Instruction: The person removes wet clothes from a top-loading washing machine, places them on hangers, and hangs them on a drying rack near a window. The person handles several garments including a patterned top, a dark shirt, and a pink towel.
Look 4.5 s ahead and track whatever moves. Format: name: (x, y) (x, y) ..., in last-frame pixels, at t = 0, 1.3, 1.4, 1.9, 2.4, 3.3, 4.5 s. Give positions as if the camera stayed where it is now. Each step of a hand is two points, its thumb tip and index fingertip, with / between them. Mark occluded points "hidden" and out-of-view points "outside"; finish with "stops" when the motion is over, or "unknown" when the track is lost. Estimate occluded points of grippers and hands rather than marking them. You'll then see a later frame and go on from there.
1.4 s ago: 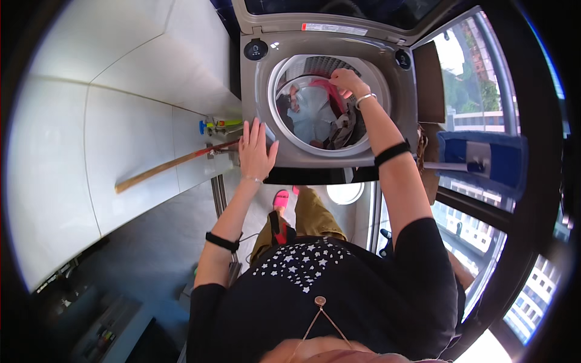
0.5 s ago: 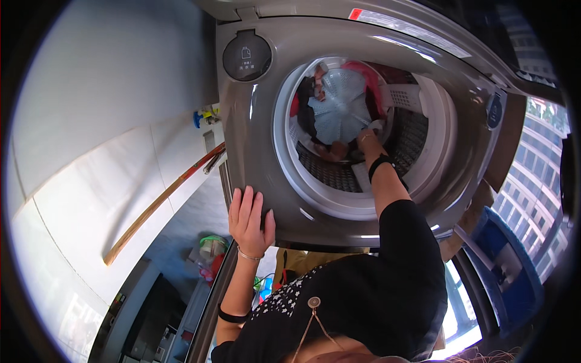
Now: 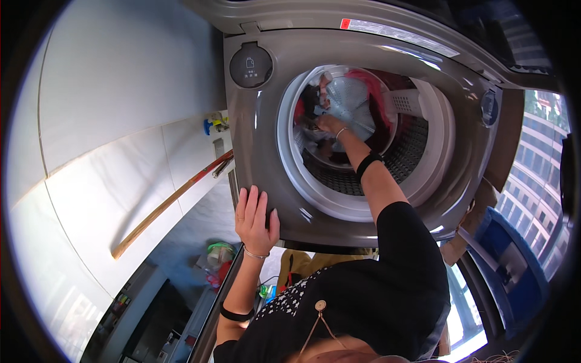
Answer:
light gray-purple briefs with gold patterned waistband: (320, 138) hidden outside outside outside outside outside
dark mauve briefs: (313, 130) (350, 114) (344, 129) (368, 342) outside outside (325, 359)
left hand: (271, 211)/(264, 194) (280, 188)/(273, 169) (283, 186)/(277, 167) (368, 323)/(393, 325) outside outside (327, 362)/(330, 361)
right hand: (317, 127)/(318, 124) (386, 150)/(367, 123) (419, 155)/(428, 125) outside outside/(336, 362) outside outside

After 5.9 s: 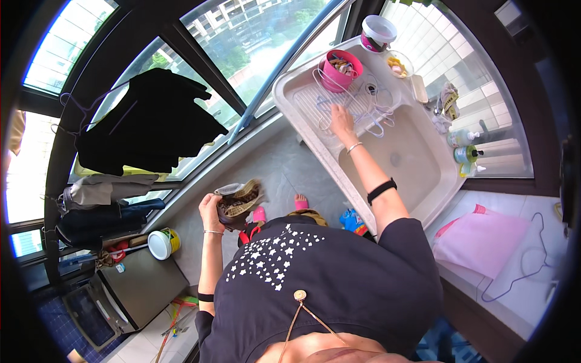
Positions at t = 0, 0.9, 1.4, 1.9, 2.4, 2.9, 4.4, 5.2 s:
light gray-purple briefs with gold patterned waistband: (240, 199) (244, 201) (243, 196) (244, 203) (250, 201) (249, 203) stops
dark mauve briefs: (231, 220) (231, 224) (235, 223) (234, 228) (236, 225) (238, 225) stops
white wire hanger: (356, 102) (353, 105) (343, 112) (344, 90) (347, 100) (312, 87) (301, 120) (284, 142)
light blue wire hanger: (350, 113) (350, 113) (350, 113) (350, 113) (369, 142) (358, 142) (343, 137) (339, 132)
left hand: (219, 196)/(218, 197) (216, 200)/(221, 203) (214, 193)/(223, 196) (217, 199)/(225, 202) (222, 197)/(229, 199) (224, 196)/(231, 203) stops
right hand: (333, 113)/(331, 106) (344, 119)/(340, 111) (336, 121)/(332, 114) (356, 102)/(352, 96) (352, 107)/(352, 100) (316, 95)/(314, 88) (308, 110)/(303, 109) (288, 129)/(281, 127)

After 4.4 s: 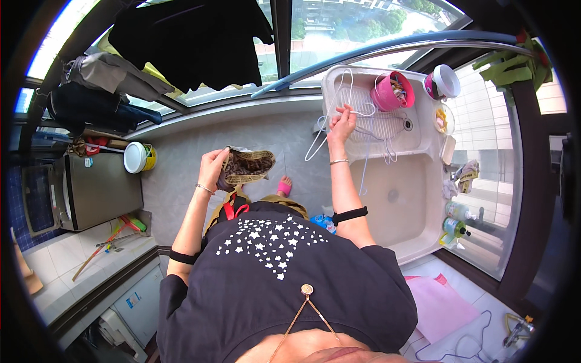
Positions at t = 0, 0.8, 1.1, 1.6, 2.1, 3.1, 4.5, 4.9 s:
light gray-purple briefs with gold patterned waistband: (247, 166) (249, 164) (235, 158) (209, 160) (178, 176) (208, 157) (191, 154) (189, 147)
dark mauve briefs: (225, 182) (226, 180) (218, 178) (192, 188) (163, 200) (167, 207) (187, 193) (197, 191)
white wire hanger: (336, 113) (310, 124) (267, 138) (238, 154) (173, 155) (186, 166) (176, 157) (176, 154)
left hand: (227, 148)/(232, 155) (228, 145)/(232, 154) (213, 139)/(215, 146) (197, 142)/(200, 145) (166, 160)/(160, 159) (163, 175)/(166, 172) (180, 162)/(169, 140) (179, 157)/(173, 149)
right hand: (348, 109)/(344, 105) (321, 114)/(317, 109) (287, 134)/(282, 131) (235, 151)/(233, 147) (193, 148)/(196, 146) (234, 117)/(231, 119) (183, 165)/(173, 153) (186, 165)/(170, 149)

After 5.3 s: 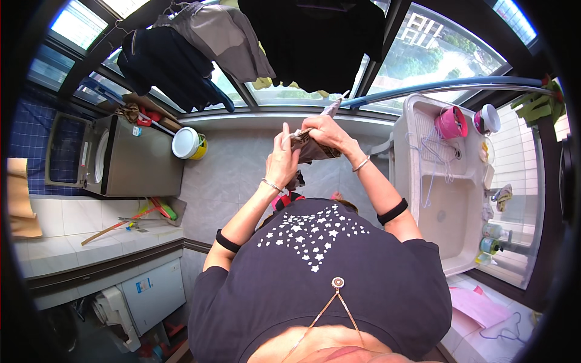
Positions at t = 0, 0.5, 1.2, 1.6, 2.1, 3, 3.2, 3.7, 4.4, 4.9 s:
light gray-purple briefs with gold patterned waistband: (318, 141) (323, 141) (310, 166) (298, 166) (312, 160) (319, 159) (322, 158) (335, 158) (328, 151) (323, 150)
dark mauve briefs: (292, 180) (247, 183) (261, 176) (270, 171) (280, 161) (297, 156) (300, 156) (304, 158) (310, 160) (297, 162)
white wire hanger: (306, 130) (331, 119) (296, 139) (282, 145) (289, 142) (307, 138) (309, 137) (324, 136) (320, 124) (316, 119)
left hand: (298, 152)/(288, 127) (230, 145)/(232, 136) (301, 140)/(299, 125) (285, 145)/(284, 140) (293, 143)/(292, 139) (307, 139)/(306, 136) (311, 139)/(308, 136) (329, 143)/(324, 137) (326, 134)/(323, 127) (324, 130)/(323, 124)
right hand: (312, 131)/(307, 130) (337, 116)/(330, 116) (311, 144)/(300, 129) (326, 152)/(321, 144) (355, 139)/(355, 137) (454, 123)/(456, 120) (447, 118)/(447, 113) (448, 117)/(449, 110) (475, 110)/(475, 108) (371, 117)/(368, 111)

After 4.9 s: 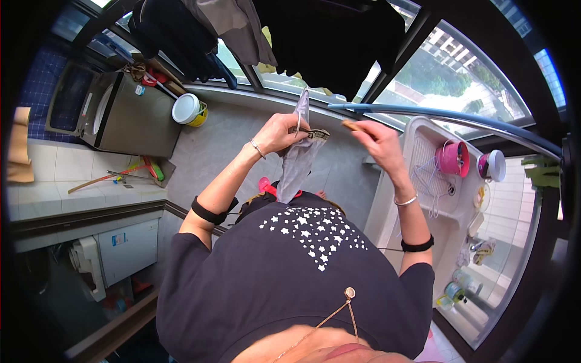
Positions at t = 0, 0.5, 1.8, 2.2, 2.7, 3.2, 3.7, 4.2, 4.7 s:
light gray-purple briefs with gold patterned waistband: (299, 156) (274, 157) (241, 119) (209, 105) (173, 96) (135, 99) (94, 44) hidden hidden
dark mauve briefs: (270, 162) (255, 161) (217, 143) (191, 134) (130, 148) (98, 132) (92, 73) (90, 23) (84, 46)
white wire hanger: (299, 123) (274, 125) (220, 102) (191, 89) (167, 66) (125, 74) (77, 36) hidden hidden
orange-brown clothespin: (350, 125) (302, 130) (218, 86) (183, 78) (160, 63) (118, 82) (73, 51) hidden hidden
left hand: (304, 135)/(305, 128) (280, 138)/(280, 131) (221, 90)/(215, 90) (183, 81)/(179, 82) (134, 112)/(139, 111) (105, 110)/(113, 107) (86, 31)/(88, 35) unknown
right hand: (357, 134)/(357, 127) (305, 137)/(317, 129) (267, 140)/(271, 115) (243, 104)/(242, 100) (225, 51)/(223, 50) (166, 34)/(166, 35) (105, 43)/(104, 28) unknown

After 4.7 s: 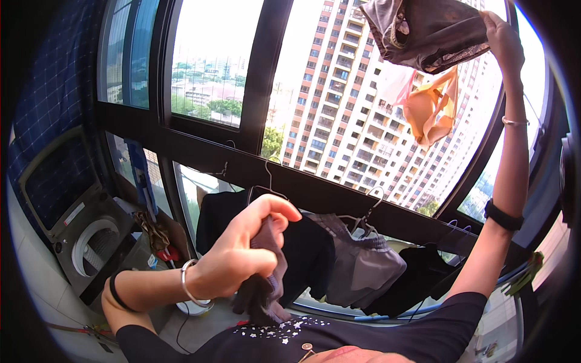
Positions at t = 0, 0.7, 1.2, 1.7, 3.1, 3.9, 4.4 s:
light gray-purple briefs with gold patterned waistband: (427, 32) outside (379, 8) hidden hidden hidden hidden
dark mauve briefs: (263, 277) (188, 256) (202, 241) (220, 224) (371, 342) (415, 357) (406, 351)
left hand: (265, 271)/(295, 220) (177, 249)/(197, 217) (207, 241)/(218, 218) (230, 172)/(228, 165) (307, 344)/(306, 335) (402, 351)/(407, 347) (405, 340)/(407, 333)
right hand: (482, 14)/(482, 9) outside outside (321, 67)/(318, 54) (408, 350)/(415, 343) (435, 354)/(429, 356) (426, 355)/(432, 349)

